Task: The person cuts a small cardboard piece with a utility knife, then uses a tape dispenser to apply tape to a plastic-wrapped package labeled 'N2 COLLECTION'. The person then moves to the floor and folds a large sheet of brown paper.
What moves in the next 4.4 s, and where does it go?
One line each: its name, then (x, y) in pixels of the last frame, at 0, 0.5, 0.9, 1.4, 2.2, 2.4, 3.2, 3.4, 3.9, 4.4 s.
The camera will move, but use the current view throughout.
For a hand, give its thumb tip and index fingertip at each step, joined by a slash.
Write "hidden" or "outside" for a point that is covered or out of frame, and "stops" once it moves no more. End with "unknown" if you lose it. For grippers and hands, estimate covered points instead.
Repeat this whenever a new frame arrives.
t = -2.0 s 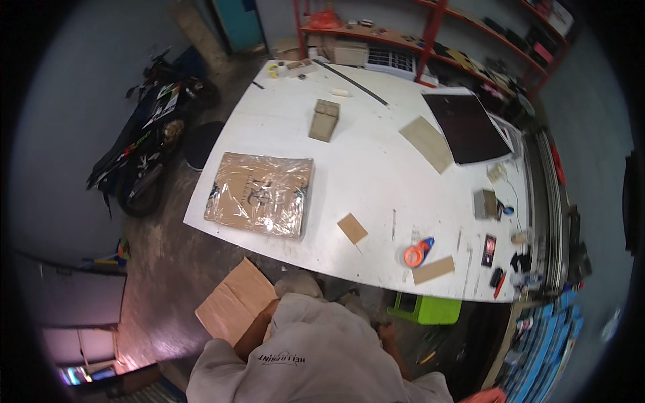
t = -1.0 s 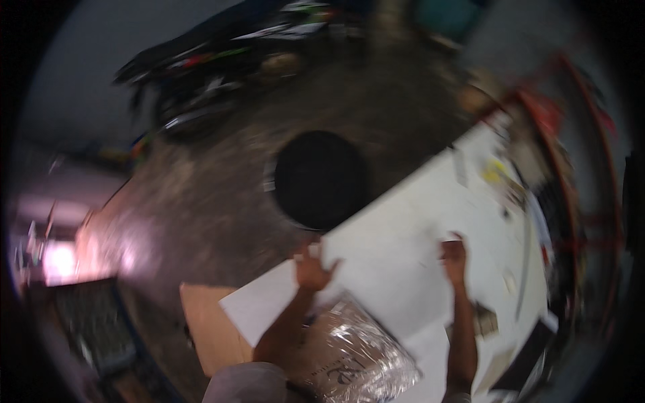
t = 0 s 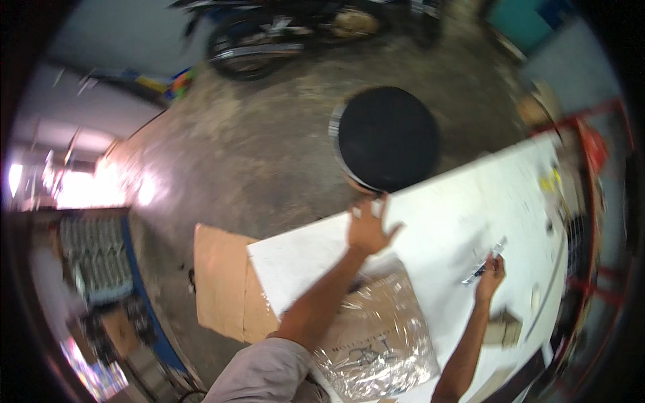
silver utility knife: (486, 262) outside outside outside outside stops
left hand: (400, 226)/(384, 194) (375, 273)/(373, 250) (374, 401)/(385, 399) (371, 392)/(385, 393) (370, 397)/(386, 393) (371, 398)/(387, 393) (371, 398)/(393, 395) (370, 398)/(392, 394) (371, 396)/(388, 393) unknown
right hand: (489, 257)/(490, 254) outside outside outside outside stops

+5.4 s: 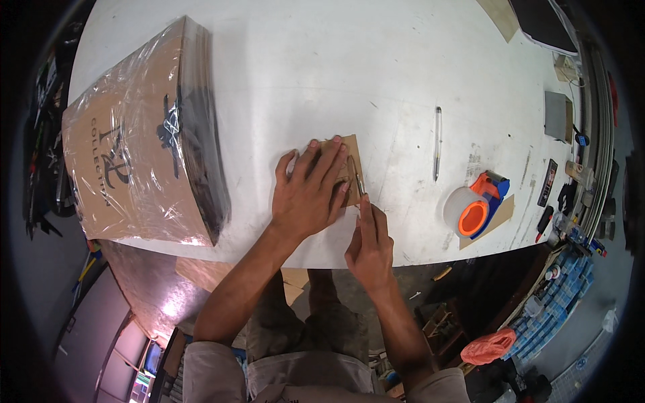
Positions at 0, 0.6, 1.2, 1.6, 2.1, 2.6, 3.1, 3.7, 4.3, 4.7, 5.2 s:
silver utility knife: (363, 192) (365, 210) (366, 227) (367, 236) (388, 242) (371, 203) (378, 212) (320, 163) (321, 161) (320, 160) (328, 170)
small cardboard label with handwriting: (337, 171) (337, 174) (338, 171) (338, 170) (332, 170) (308, 182) (289, 161) (298, 158) (300, 158) stops
thin cardboard strip: hidden hidden hidden (365, 175) (365, 175) (367, 176) (382, 165) stops
left hand: (342, 185)/(342, 149) (341, 186)/(341, 149) (341, 183)/(340, 146) (340, 184)/(340, 147) (330, 182)/(329, 150) (311, 192)/(319, 172) (299, 186)/(275, 162) (303, 189)/(298, 147) (306, 187)/(292, 141) (307, 185)/(290, 138) (310, 182)/(292, 138)
right hand: (361, 225)/(367, 193) (363, 240)/(369, 211) (365, 258)/(370, 230) (363, 265)/(371, 238) (377, 263)/(391, 244) (362, 232)/(379, 209) (368, 236)/(383, 211) (331, 192)/(320, 161) (331, 194)/(322, 161) (332, 190)/(321, 160) (339, 200)/(330, 171)

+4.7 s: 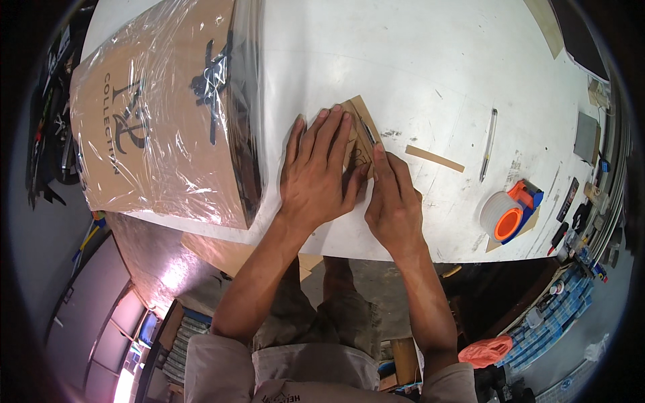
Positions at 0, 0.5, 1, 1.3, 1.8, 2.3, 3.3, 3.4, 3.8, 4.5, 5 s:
silver utility knife: (375, 143) (381, 156) (389, 177) (395, 199) (402, 219) (446, 151) (400, 167) (398, 170) stops
thin cardboard strip: (435, 158) (435, 158) (435, 158) (435, 158) (435, 158) (451, 161) stops
wider cardboard strip: hidden hidden hidden (375, 134) (396, 137) (428, 116) stops
left hand: (354, 168)/(345, 114) (358, 165)/(346, 115) (360, 166)/(347, 116) (358, 165)/(345, 116) (358, 165)/(346, 116) (343, 163)/(355, 126) (332, 163)/(367, 137) stops
right hand: (382, 177)/(377, 144) (387, 188)/(384, 157) (395, 210)/(393, 180) (397, 227)/(399, 199) (406, 239)/(413, 218) (429, 175)/(432, 161) (400, 200)/(404, 169) (400, 202)/(404, 170) stops

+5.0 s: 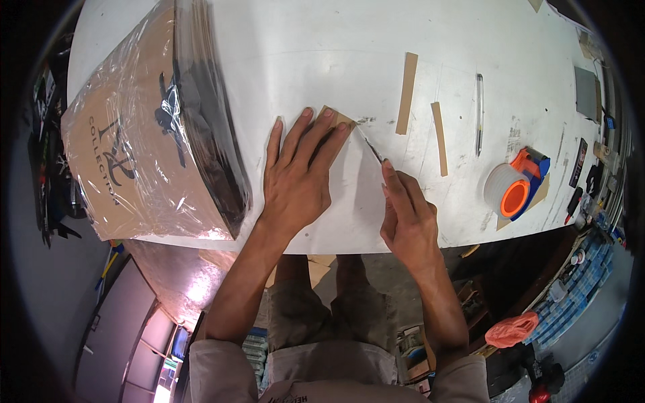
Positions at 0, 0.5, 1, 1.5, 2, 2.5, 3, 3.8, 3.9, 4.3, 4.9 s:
silver utility knife: (383, 161) (391, 166) (382, 165) (384, 170) (378, 167) (379, 168) (373, 167) (380, 168) (385, 176) (407, 189) (383, 199)
small cardboard label with handwriting: (321, 141) (324, 140) (325, 141) (326, 143) (327, 145) (329, 149) (329, 149) (335, 159) (336, 160) (339, 156) (313, 154)
left hand: (317, 162)/(343, 127) (321, 161)/(343, 127) (323, 162)/(343, 127) (330, 160)/(344, 129) (333, 161)/(344, 128) (338, 162)/(344, 128) (340, 163)/(343, 129) (339, 163)/(340, 130) (340, 164)/(341, 131) (340, 161)/(314, 123) (345, 193)/(348, 165)
right hand: (393, 194)/(386, 161) (395, 194)/(391, 165) (390, 195)/(385, 164) (389, 199)/(389, 169) (382, 195)/(379, 164) (379, 195)/(383, 166) (373, 199)/(376, 165) (379, 198)/(387, 167) (384, 201)/(392, 173) (403, 213)/(412, 188) (386, 222)/(386, 199)

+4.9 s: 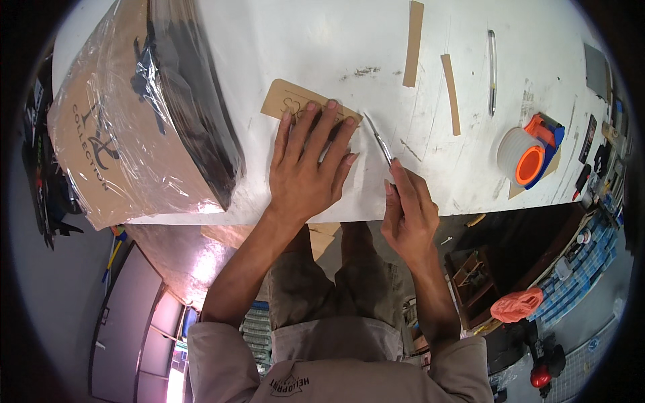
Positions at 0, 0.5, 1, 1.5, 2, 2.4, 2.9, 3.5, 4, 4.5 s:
right hand: (394, 186)/(394, 160) (393, 189)/(390, 158) (392, 189)/(390, 159) (392, 188)/(391, 155) (402, 184)/(393, 159) (407, 183)/(397, 157) (410, 199)/(402, 165) (398, 184)/(393, 159) (405, 195)/(399, 167) (396, 186)/(391, 160)

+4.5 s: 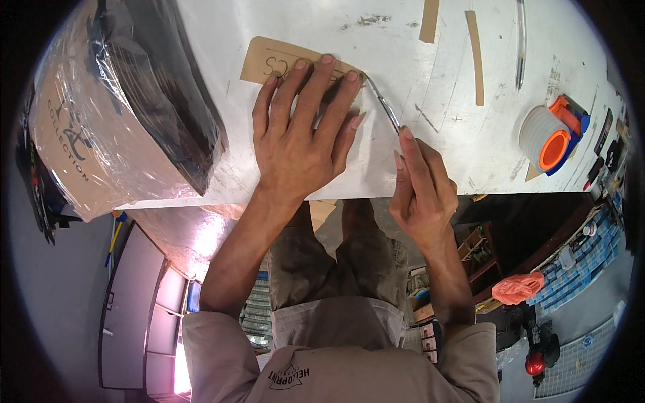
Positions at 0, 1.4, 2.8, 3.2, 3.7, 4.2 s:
silver utility knife: (399, 129) (398, 139) (394, 139) (391, 130) (393, 134) (392, 141)
small cardboard label with handwriting: (301, 73) (302, 80) (305, 100) (307, 94) (308, 99) (310, 100)
right hand: (407, 159)/(403, 129) (403, 169)/(403, 138) (397, 164)/(399, 132) (393, 160)/(395, 130) (395, 161)/(399, 129) (394, 167)/(397, 137)

